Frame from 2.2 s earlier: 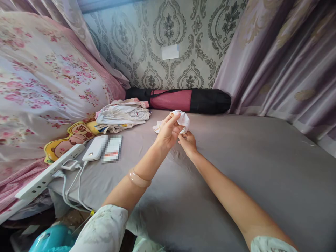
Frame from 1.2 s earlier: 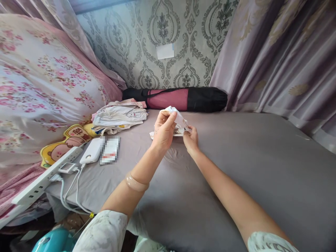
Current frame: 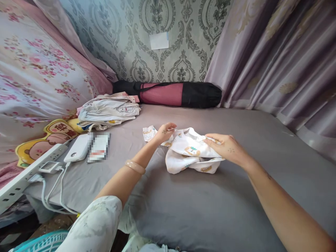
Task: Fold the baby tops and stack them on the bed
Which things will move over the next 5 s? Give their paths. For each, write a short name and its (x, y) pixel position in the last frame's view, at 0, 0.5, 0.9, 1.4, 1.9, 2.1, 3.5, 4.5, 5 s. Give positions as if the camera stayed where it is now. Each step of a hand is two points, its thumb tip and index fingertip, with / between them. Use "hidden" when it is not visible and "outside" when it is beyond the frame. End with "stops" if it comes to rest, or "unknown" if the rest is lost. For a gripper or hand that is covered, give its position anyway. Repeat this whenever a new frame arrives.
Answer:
white baby top with lion print: (191, 151) (199, 155) (209, 151) (209, 150) (207, 153) (207, 151) (199, 104) (196, 122) (195, 118)
left hand: (175, 131)/(177, 128) (186, 129)/(187, 132) (187, 132)/(187, 126) (187, 122)/(184, 122) (191, 126)/(189, 126) (189, 122)/(187, 122) unknown
right hand: (205, 140)/(203, 137) (216, 142)/(212, 140) (230, 134)/(226, 132) (224, 135)/(220, 132) (221, 136)/(217, 133) (221, 135)/(216, 131) (237, 67)/(233, 72) (236, 89)/(231, 92) (231, 77)/(226, 82)

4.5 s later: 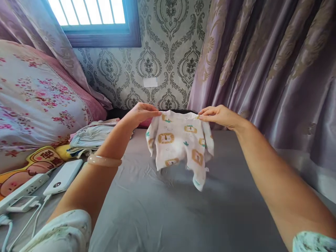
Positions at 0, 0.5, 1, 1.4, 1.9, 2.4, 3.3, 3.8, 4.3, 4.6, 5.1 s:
white baby top with lion print: (180, 141) (179, 138) (178, 133) (176, 145) (179, 183) (178, 180) (179, 167) (179, 166) (182, 164) (183, 166) (181, 163)
left hand: (164, 113)/(160, 114) (162, 108)/(160, 110) (159, 111)/(158, 113) (144, 108)/(144, 107) (161, 144)/(161, 146) (163, 147)/(161, 148) (169, 141)/(169, 142) (169, 141)/(166, 141) (186, 146)/(188, 145) (190, 151)/(196, 148) (195, 151)/(196, 149)
right hand: (200, 120)/(199, 120) (198, 111)/(197, 114) (198, 111)/(198, 112) (214, 114)/(211, 114) (193, 146)/(194, 148) (191, 151)/(191, 152) (185, 142)/(185, 144) (185, 142)/(186, 142) (213, 157)/(218, 163) (213, 172)/(217, 169) (238, 164)/(231, 162)

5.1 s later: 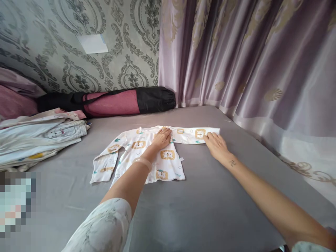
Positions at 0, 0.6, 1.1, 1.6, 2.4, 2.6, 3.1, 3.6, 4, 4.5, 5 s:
left hand: (170, 135)/(172, 131) (171, 135)/(172, 131) (173, 135)/(173, 130) (175, 138)/(173, 130) (174, 136)/(173, 130) (174, 136)/(173, 130) (175, 140)/(174, 133) (183, 180)/(180, 178) (180, 180)/(179, 179) (183, 173)/(185, 176) (154, 161)/(150, 152)
right hand: (212, 142)/(205, 141) (209, 137)/(212, 137) (213, 122)/(216, 118) (202, 130)/(204, 126) (188, 132)/(187, 128) (199, 130)/(199, 126) (204, 129)/(204, 126) (180, 141)/(174, 141) (179, 140)/(174, 141) (181, 138)/(174, 140) (162, 151)/(164, 141)

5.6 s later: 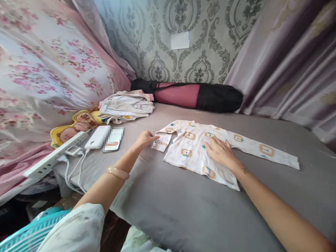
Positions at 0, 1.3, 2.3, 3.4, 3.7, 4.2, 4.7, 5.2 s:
right hand: (206, 143)/(207, 139) (189, 127)/(185, 126) (178, 126)/(180, 122) (165, 158)/(163, 155) (165, 161)/(163, 156) (235, 152)/(228, 150) (236, 149)/(228, 148) (235, 148)/(229, 148)

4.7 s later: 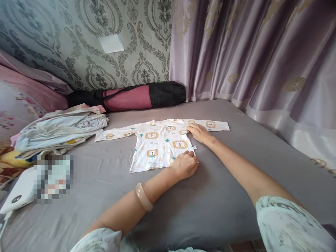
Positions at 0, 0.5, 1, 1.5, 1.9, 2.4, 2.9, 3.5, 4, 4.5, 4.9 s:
left hand: (198, 164)/(194, 165) (197, 164)/(197, 166) (164, 149)/(159, 140) (158, 153)/(155, 144) (143, 156)/(139, 150) (137, 164)/(131, 169) (136, 164)/(128, 168) (161, 155)/(158, 145) (162, 146)/(160, 139) (159, 128)/(156, 123) (156, 125)/(154, 121)
right hand: (191, 131)/(186, 133) (190, 131)/(187, 133) (168, 147)/(167, 137) (169, 151)/(167, 142) (185, 148)/(185, 147) (193, 158)/(199, 163) (194, 158)/(200, 162) (163, 157)/(160, 147) (165, 145)/(165, 137) (166, 128)/(170, 122) (167, 125)/(170, 120)

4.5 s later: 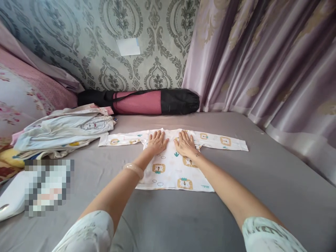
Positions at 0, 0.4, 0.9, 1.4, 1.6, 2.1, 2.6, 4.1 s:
left hand: (167, 139)/(164, 132) (164, 134)/(162, 130) (167, 139)/(162, 132) (167, 139)/(162, 132) (167, 139)/(162, 133) (171, 138)/(169, 133) (199, 142)/(199, 136) (170, 135)/(169, 132)
right hand: (175, 140)/(180, 133) (176, 136)/(179, 130) (182, 137)/(186, 131) (194, 135)/(196, 131) (196, 139)/(197, 134) (238, 143)/(240, 143) (237, 143)/(240, 144) (194, 117)/(196, 117)

